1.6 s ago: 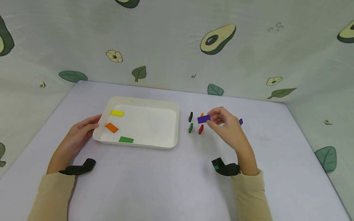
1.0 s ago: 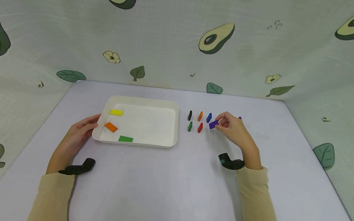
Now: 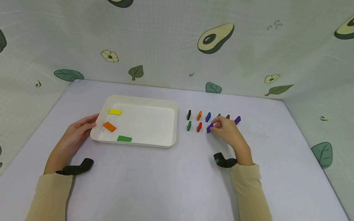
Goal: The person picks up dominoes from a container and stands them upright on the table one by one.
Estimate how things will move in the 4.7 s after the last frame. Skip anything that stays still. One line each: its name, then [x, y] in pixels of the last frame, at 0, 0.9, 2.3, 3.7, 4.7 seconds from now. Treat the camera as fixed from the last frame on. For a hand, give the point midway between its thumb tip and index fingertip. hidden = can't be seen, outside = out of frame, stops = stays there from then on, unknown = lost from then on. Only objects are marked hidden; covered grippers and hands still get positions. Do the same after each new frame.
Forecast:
right hand: [214, 127] [213, 127] [213, 124] [180, 131] [141, 130]

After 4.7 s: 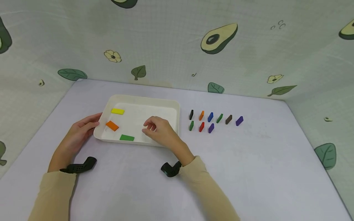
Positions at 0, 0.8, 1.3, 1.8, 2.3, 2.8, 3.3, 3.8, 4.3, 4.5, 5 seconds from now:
orange domino: [112, 126] [112, 126] [112, 126] [112, 126] [112, 126] [113, 127] [114, 130] [119, 129] [130, 130] [133, 130] [141, 129]
right hand: [143, 130] [123, 133] [114, 131] [114, 131] [115, 132] [117, 131] [116, 130] [122, 130] [131, 130] [135, 130] [144, 129]

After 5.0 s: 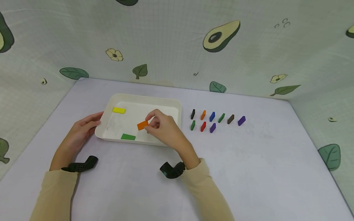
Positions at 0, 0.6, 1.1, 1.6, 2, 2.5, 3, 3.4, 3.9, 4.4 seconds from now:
orange domino: [143, 125] [164, 120] [184, 118] [205, 114] [224, 113] [229, 117] [227, 121] [226, 125] [224, 128] [223, 128]
right hand: [146, 126] [168, 120] [188, 118] [211, 113] [231, 112] [235, 115] [234, 120] [232, 124] [229, 127] [229, 127]

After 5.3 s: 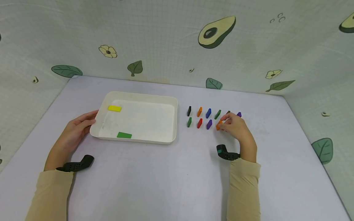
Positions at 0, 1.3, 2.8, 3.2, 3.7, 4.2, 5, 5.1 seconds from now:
right hand: [224, 124] [224, 119] [172, 115] [153, 106] [135, 104] [128, 109] [119, 110] [119, 110]

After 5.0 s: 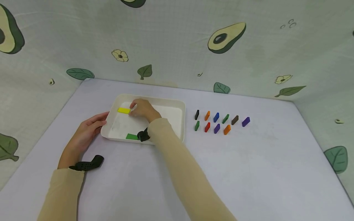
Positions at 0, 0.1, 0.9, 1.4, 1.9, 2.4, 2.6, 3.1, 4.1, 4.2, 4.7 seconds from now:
yellow domino: [124, 110] [124, 110] [124, 111] [125, 110] [127, 110] [128, 111] [131, 110] [140, 110] [186, 119] [192, 118] [211, 119]
right hand: [129, 111] [128, 111] [128, 113] [129, 112] [131, 111] [132, 110] [135, 109] [145, 110] [194, 122] [200, 122] [221, 122]

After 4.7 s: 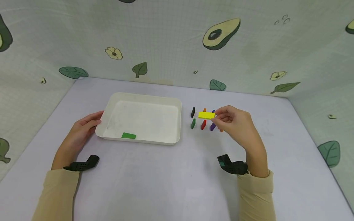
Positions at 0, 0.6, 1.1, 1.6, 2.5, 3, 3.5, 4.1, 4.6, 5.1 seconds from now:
yellow domino: [206, 115] [236, 115] [241, 120] [239, 124] [234, 127] [233, 128] [233, 128] [232, 128] [232, 128] hidden
right hand: [216, 118] [246, 116] [250, 120] [246, 124] [241, 127] [239, 127] [238, 127] [240, 124] [236, 119] [220, 119]

